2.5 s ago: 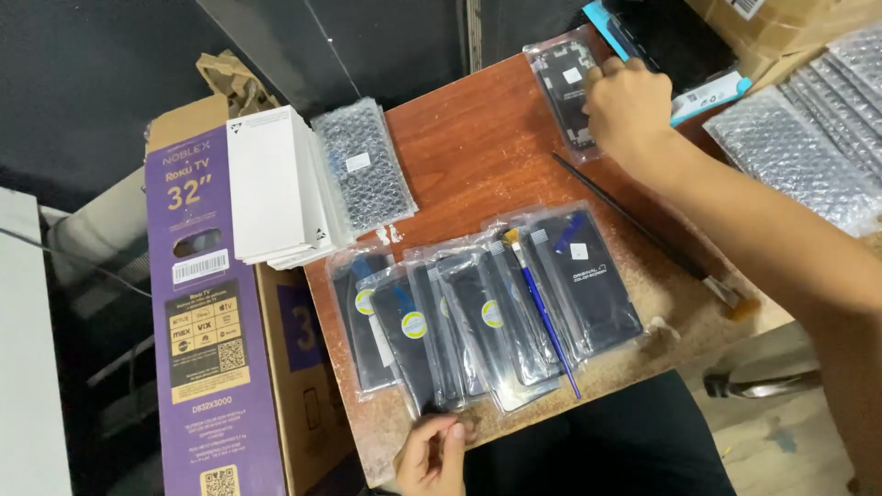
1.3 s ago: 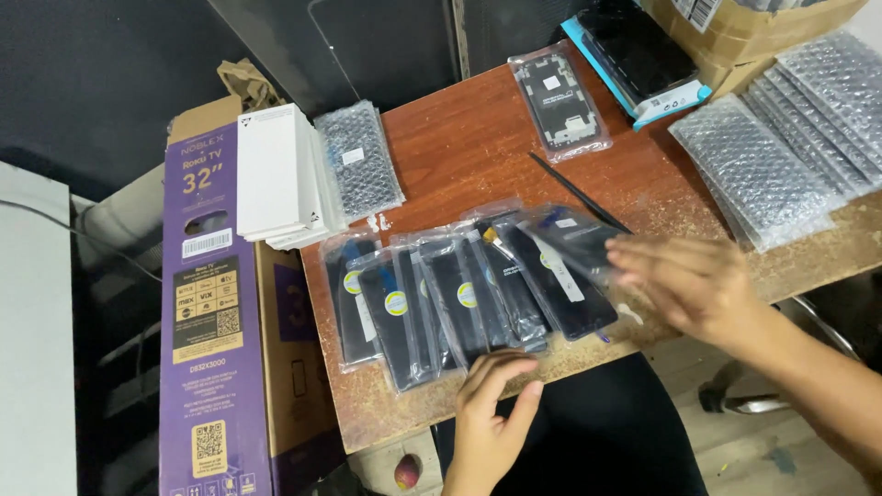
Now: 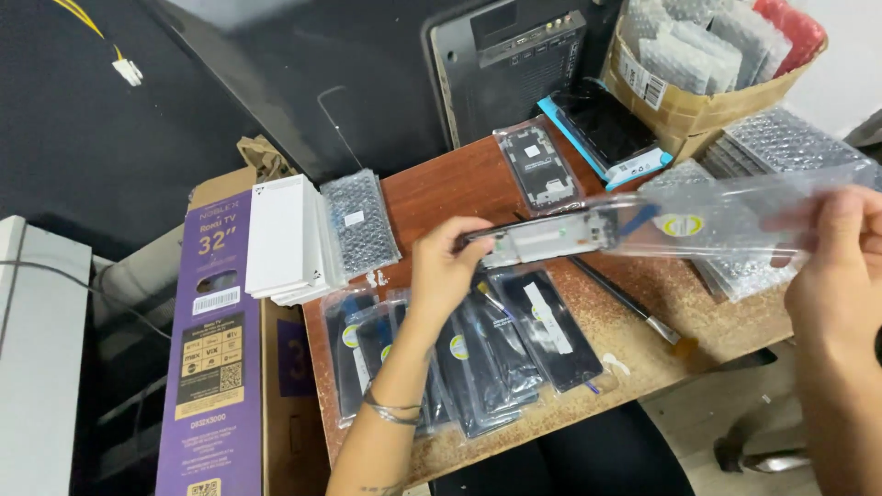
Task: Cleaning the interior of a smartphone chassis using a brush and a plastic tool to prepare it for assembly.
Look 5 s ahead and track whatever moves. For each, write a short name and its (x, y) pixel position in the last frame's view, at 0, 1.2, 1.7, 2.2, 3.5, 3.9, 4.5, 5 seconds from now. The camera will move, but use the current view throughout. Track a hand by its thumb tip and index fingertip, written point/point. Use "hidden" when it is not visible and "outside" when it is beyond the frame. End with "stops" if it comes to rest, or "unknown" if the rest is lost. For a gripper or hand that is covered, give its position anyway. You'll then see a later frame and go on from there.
smartphone chassis with black rim and silver interior: (540, 240) (464, 422) (464, 423) (448, 421) (432, 420) (435, 418) (443, 421) (458, 432)
clear plastic sleeve with yellow sticker and blue tab: (730, 220) (538, 295) stops
small protective film with green pull tab: hidden (430, 434) (437, 439) (418, 432) (389, 421) (394, 421) (401, 422) (432, 418)
left hand: (492, 239)/(492, 227) (493, 415)/(486, 387) (490, 423)/(488, 400) (479, 425)/(473, 403) (453, 433)/(430, 402) (454, 432)/(434, 398) (462, 438)/(436, 400) (471, 451)/(465, 395)
right hand: (848, 192)/(817, 204) (519, 405)/(524, 362) (495, 407)/(498, 395) (506, 405)/(499, 411) outside outside/(559, 486) (587, 399)/(579, 416) (537, 439)/(523, 406)

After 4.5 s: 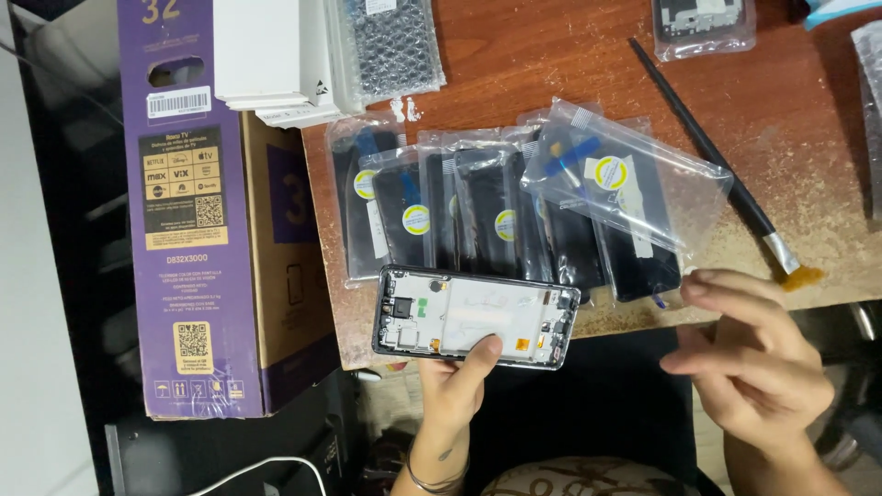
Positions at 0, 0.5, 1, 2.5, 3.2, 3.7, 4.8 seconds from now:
smartphone chassis with black rim and silver interior: (475, 318) (498, 342) (501, 339) (499, 332) (488, 346) (497, 353) (502, 343)
clear plastic sleeve with yellow sticker and blue tab: (627, 176) (627, 176) (627, 176) (627, 176) (627, 180) (679, 124) (683, 118)
small protective film with green pull tab: (422, 307) (464, 315) (475, 314) (479, 312) (469, 315) (480, 320) (486, 307)
left hand: (495, 340)/(468, 288) (510, 367)/(510, 293) (511, 344)/(516, 299) (513, 339)/(528, 305) (482, 349)/(526, 311) (491, 353)/(534, 315) (436, 333)/(550, 310)
right hand: (684, 339)/(664, 356) (598, 369)/(587, 326) (591, 368)/(575, 333) (583, 373)/(576, 335) (727, 203)/(723, 186) (672, 229)/(724, 187) (647, 309)/(654, 304)

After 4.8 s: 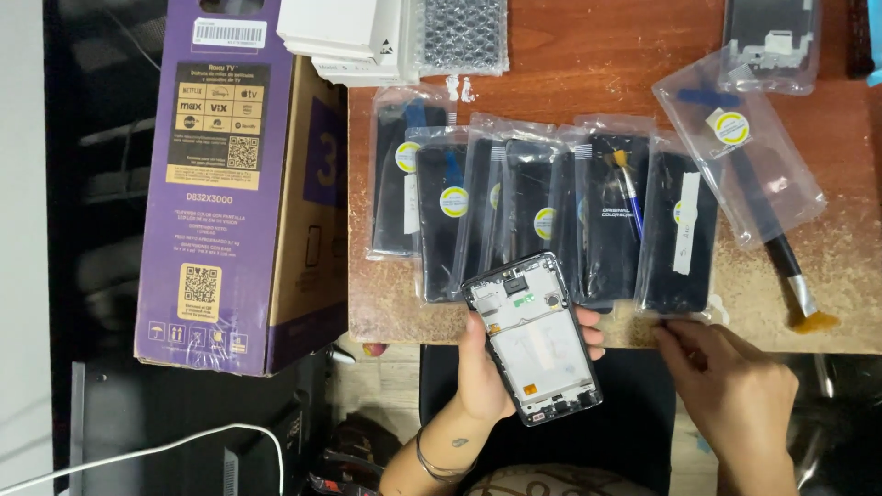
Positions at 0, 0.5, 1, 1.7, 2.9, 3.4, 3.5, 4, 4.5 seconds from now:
smartphone chassis with black rim and silver interior: (532, 338) (521, 329) (511, 314) (525, 329) (510, 322) (534, 317) (539, 320) (497, 303) (489, 310)
blue-handled brush: (634, 209) (616, 308) (637, 404) (691, 442) (761, 391) hidden (827, 379) (734, 412) (727, 409)
bagged phone screen with long white label: (681, 229) (701, 233) stops
small protective film with green pull tab: (521, 300) (508, 293) (494, 285) (510, 304) (492, 313) (531, 292) (537, 293) (471, 280) (458, 290)
left hand: (467, 318)/(583, 313) (456, 313)/(547, 283) (467, 316)/(546, 275) (464, 345)/(560, 287) (453, 374)/(535, 282) (459, 323)/(585, 296) (467, 322)/(594, 298) (410, 326)/(531, 268) (403, 341)/(513, 267)
right hand: (664, 329)/(672, 324) (667, 383)/(672, 367) (764, 473)/outside (656, 424)/(641, 402) (695, 424)/(650, 400) outside/(637, 412) (697, 468)/(624, 398) (651, 495)/(640, 478) (631, 459)/(651, 467)

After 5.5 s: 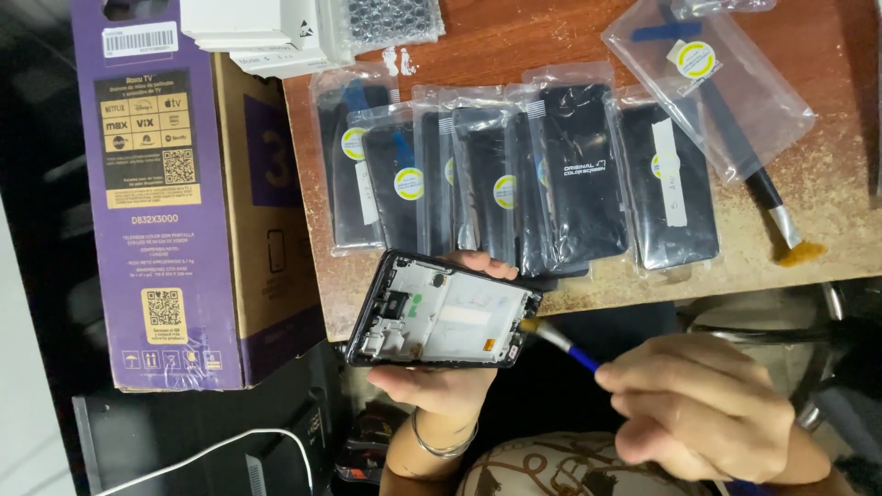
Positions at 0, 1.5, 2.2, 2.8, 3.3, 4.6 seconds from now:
smartphone chassis with black rim and silver interior: (445, 311) (483, 350) (494, 306) (511, 314) (515, 320) (547, 335)
blue-handled brush: (641, 400) (646, 394) (635, 389) (670, 407) (652, 394) (647, 376)
small protective film with green pull tab: (415, 303) hidden (480, 289) (503, 297) (507, 304) (545, 311)
left hand: (373, 375)/(458, 264) (453, 431)/(497, 294) (436, 348)/(525, 265) (450, 355)/(551, 274) (456, 368)/(549, 279) (537, 319)/(533, 303)
right hand: (623, 457)/(631, 409) (625, 419)/(626, 388) (637, 435)/(620, 384) (612, 421)/(663, 418) (608, 370)/(645, 395) (592, 327)/(592, 320)

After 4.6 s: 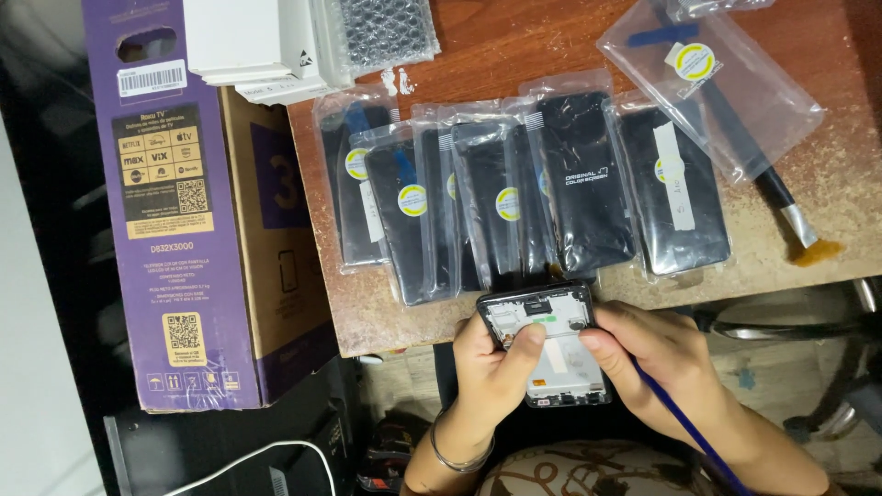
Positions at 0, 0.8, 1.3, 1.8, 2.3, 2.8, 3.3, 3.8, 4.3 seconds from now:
smartphone chassis with black rim and silver interior: (547, 344) (547, 343) (530, 332) (535, 333) (533, 332) (536, 329) (560, 308) (560, 306) (553, 312)
blue-handled brush: (648, 383) (644, 382) (619, 386) (625, 385) (624, 386) (625, 383) (633, 385) (615, 392) (612, 388)
left hand: (536, 329)/(533, 312) (535, 329)/(532, 313) (547, 329)/(511, 300) (549, 326)/(514, 302) (541, 322)/(513, 304) (545, 321)/(516, 304) (564, 321)/(551, 318) (557, 324)/(556, 320) (559, 329)/(552, 328)
right hand: (591, 335)/(592, 328) (588, 335)/(597, 340) (569, 347)/(575, 329) (575, 348)/(574, 325) (571, 346)/(573, 325) (573, 342)/(577, 326) (587, 357)/(604, 353) (576, 375)/(588, 338) (576, 377)/(579, 334)

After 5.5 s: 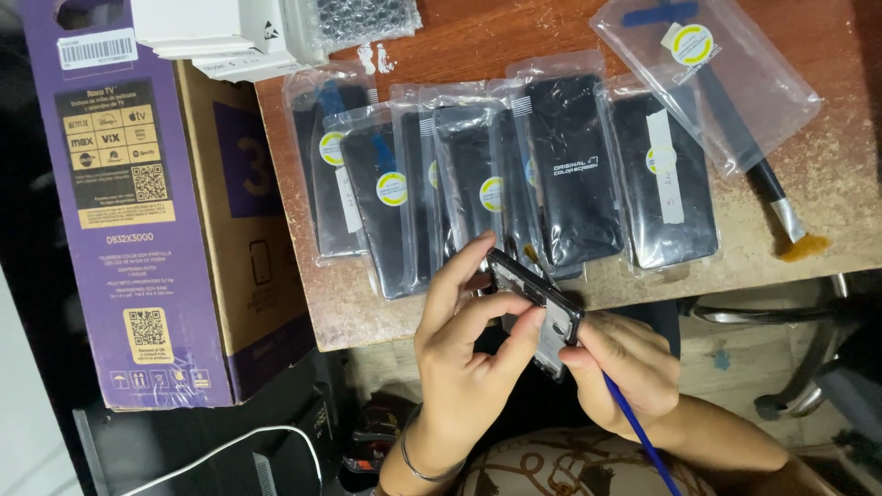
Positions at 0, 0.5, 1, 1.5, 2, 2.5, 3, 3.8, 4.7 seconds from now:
smartphone chassis with black rim and silver interior: (535, 310) (541, 330) (553, 327) (551, 329) (552, 330) (603, 248) (605, 182) (608, 155) (608, 155)
blue-handled brush: (612, 389) (647, 377) (663, 366) (666, 369) (667, 369) (726, 284) (746, 272) (745, 449) (711, 435)
small protective film with green pull tab: hidden hidden hidden (474, 337) (484, 346) (500, 343) (523, 342) (588, 409) (577, 408)
left hand: (536, 308)/(526, 301) (528, 320)/(522, 327) (509, 338)/(523, 316) (469, 334)/(503, 334) (479, 344)/(499, 332) (491, 345)/(500, 341) (513, 341)/(522, 335) (573, 403)/(583, 402) (567, 398)/(561, 402)
right hand: (570, 354)/(574, 320) (589, 331)/(579, 301) (604, 327)/(598, 296) (604, 326)/(606, 293) (606, 326)/(609, 293) (662, 232)/(665, 207) (735, 208)/(664, 196) (614, 432)/(595, 398) (583, 418)/(582, 407)

